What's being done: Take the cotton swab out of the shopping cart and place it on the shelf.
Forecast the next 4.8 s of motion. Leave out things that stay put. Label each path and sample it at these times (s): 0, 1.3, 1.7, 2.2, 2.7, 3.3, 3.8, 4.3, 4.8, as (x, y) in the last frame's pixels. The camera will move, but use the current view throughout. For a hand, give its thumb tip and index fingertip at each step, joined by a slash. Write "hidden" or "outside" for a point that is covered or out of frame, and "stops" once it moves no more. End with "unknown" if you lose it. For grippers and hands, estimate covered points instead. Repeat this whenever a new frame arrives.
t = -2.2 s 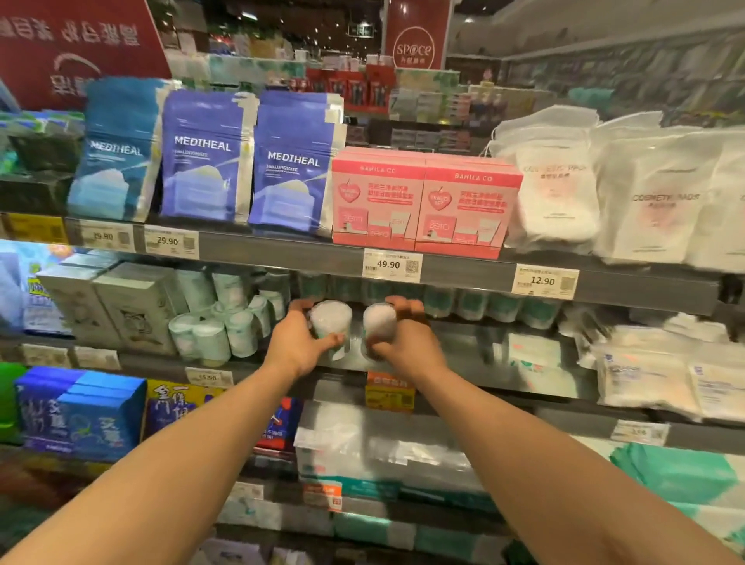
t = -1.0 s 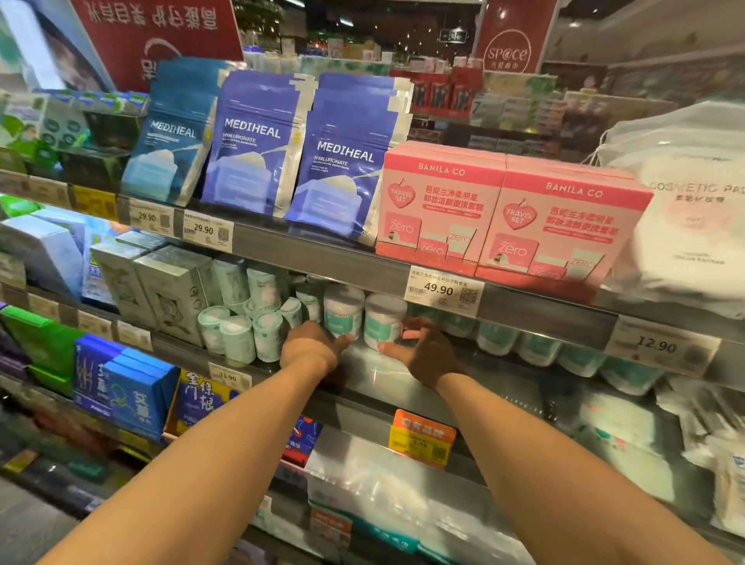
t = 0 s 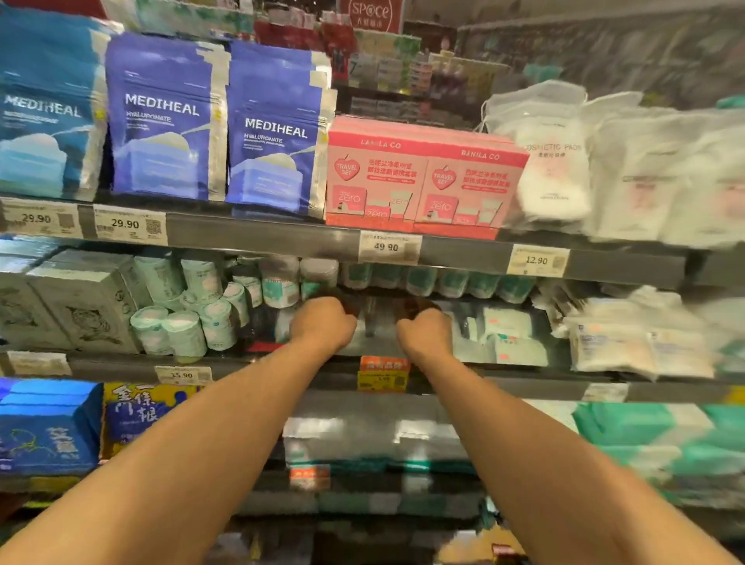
cotton swab tub with teal label: hidden outside outside outside outside (546, 455) (367, 306) (351, 310) (352, 308)
cotton swab tub with teal label: hidden outside outside outside outside (657, 551) (450, 329) (402, 311) (399, 306)
left hand: (349, 312)/(337, 322) outside outside outside outside (590, 498)/(533, 438) (394, 331)/(357, 306) (366, 337)/(343, 330) (337, 344)/(329, 324)
right hand: (405, 320)/(406, 328) outside outside outside outside (669, 514)/(673, 543) (424, 324)/(464, 319) (393, 334)/(412, 313) (378, 335)/(400, 303)

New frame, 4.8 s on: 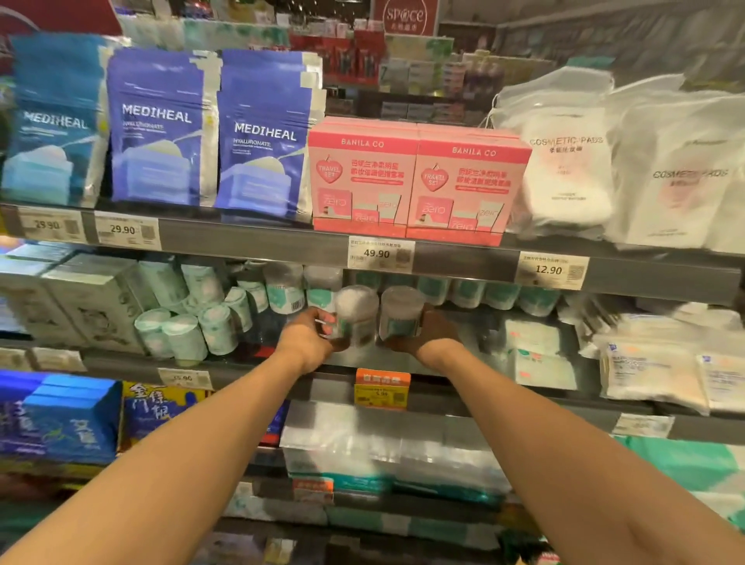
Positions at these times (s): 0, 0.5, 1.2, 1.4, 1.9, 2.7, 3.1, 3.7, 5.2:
cotton swab tub with teal label: (355, 315) (357, 303) (359, 295) stops
cotton swab tub with teal label: (402, 315) (398, 308) (399, 298) (398, 286) stops
left hand: (336, 352)/(329, 331) (358, 330)/(338, 326) (361, 312)/(337, 336) (365, 316)/(355, 318) (603, 505)/(586, 511) outside outside outside outside
right hand: (378, 345)/(406, 312) (385, 339)/(406, 310) (382, 321)/(420, 308) (415, 318)/(427, 321) outside outside outside outside outside

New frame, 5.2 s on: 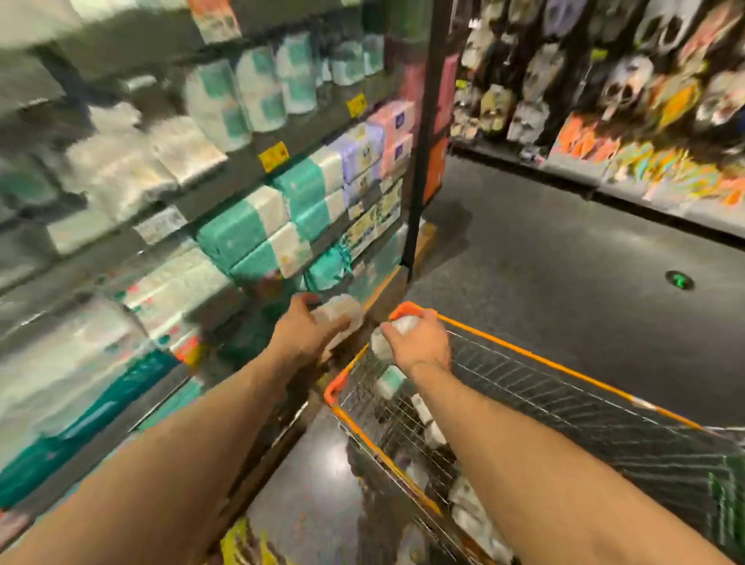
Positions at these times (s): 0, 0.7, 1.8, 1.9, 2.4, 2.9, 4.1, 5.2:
cotton swab tub with teal label: (339, 315) outside outside outside outside outside outside outside
cotton swab tub with teal label: (393, 338) (55, 224) outside outside outside outside outside outside
left hand: (350, 317)/(318, 303) outside outside outside outside outside outside (415, 391)/(410, 388)
right hand: (382, 322)/(410, 316) (11, 229)/(73, 190) outside outside outside outside (41, 233)/(58, 235) (447, 409)/(449, 410)

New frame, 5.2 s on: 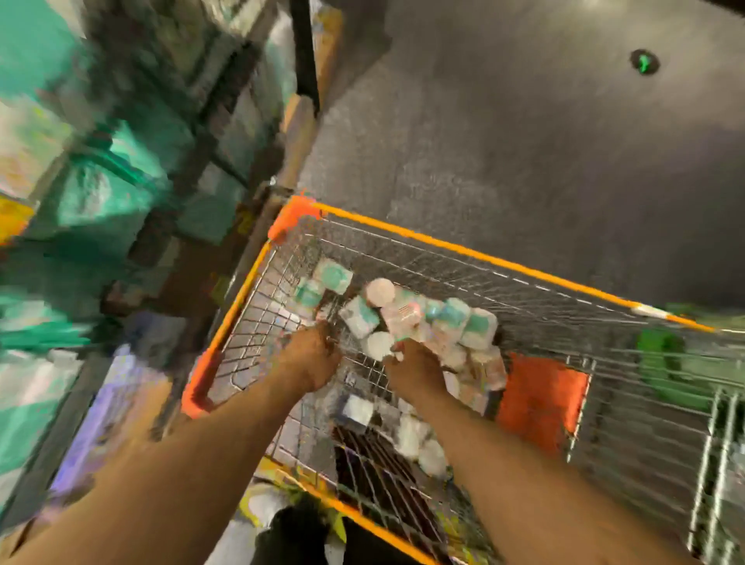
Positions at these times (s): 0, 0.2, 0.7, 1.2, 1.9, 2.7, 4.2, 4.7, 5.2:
cotton swab tub with teal label: (360, 316) (360, 316) (361, 319) (323, 309) outside hidden hidden hidden hidden
cotton swab tub with teal label: (380, 345) (380, 345) (374, 348) (363, 337) outside hidden hidden hidden hidden
left hand: (339, 347)/(333, 338) (355, 328)/(338, 319) (372, 309)/(342, 308) (335, 317)/(300, 317) outside unknown
right hand: (387, 359)/(390, 354) (376, 357)/(393, 339) (361, 348)/(389, 341) (349, 347)/(381, 340) outside unknown

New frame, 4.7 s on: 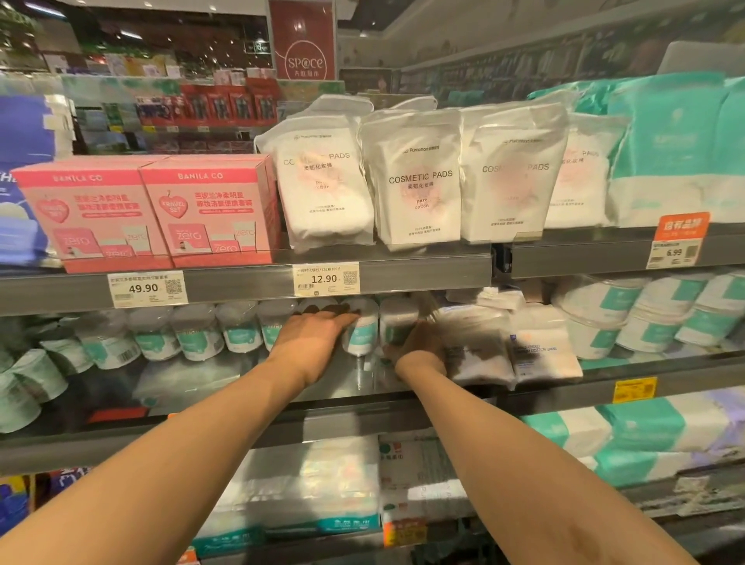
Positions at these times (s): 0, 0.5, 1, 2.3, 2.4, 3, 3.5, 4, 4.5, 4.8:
cotton swab tub with teal label: outside outside outside outside outside outside outside outside (234, 485) (116, 412)
cotton swab tub with teal label: outside outside outside outside outside outside outside outside (338, 493) (204, 392)
left hand: (333, 332)/(358, 307) (333, 329)/(359, 295) (386, 354)/(391, 351) outside outside outside outside outside (257, 438)/(241, 408) (132, 365)/(114, 365)
right hand: (381, 345)/(413, 336) (381, 340)/(407, 334) (435, 370)/(436, 372) outside outside outside outside outside (280, 491)/(384, 460) (190, 391)/(255, 370)

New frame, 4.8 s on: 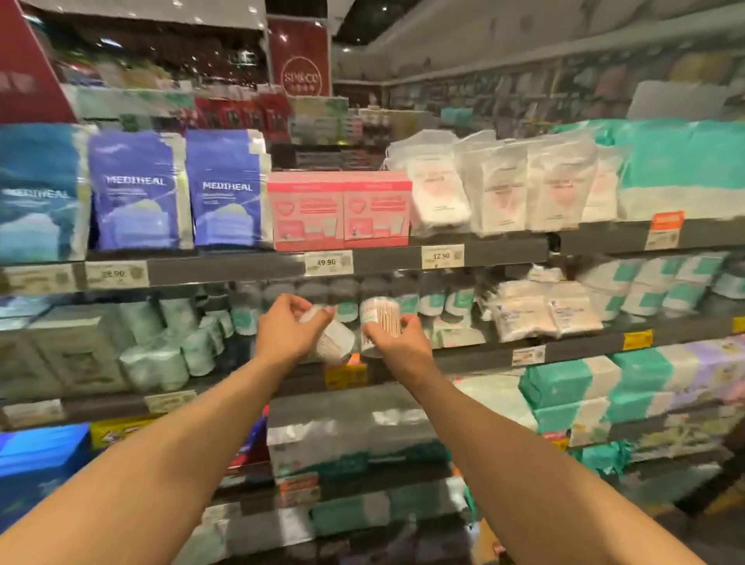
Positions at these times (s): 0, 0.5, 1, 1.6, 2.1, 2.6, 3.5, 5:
cotton swab tub with teal label: (329, 335) (255, 336) (250, 341) (246, 330) (244, 328) (239, 322) (235, 331) hidden
cotton swab tub with teal label: (381, 323) (297, 323) (291, 327) (282, 323) (279, 321) (273, 321) (272, 327) hidden
left hand: (332, 307)/(310, 311) (272, 326)/(249, 319) (250, 338)/(248, 322) (231, 331)/(243, 314) (221, 324)/(244, 308) (222, 326)/(238, 313) (443, 402)/(453, 404) outside
right hand: (367, 324)/(393, 316) (289, 347)/(301, 337) (285, 316)/(299, 325) (288, 303)/(295, 305) (284, 302)/(293, 307) (283, 307)/(290, 314) (480, 402)/(475, 420) outside

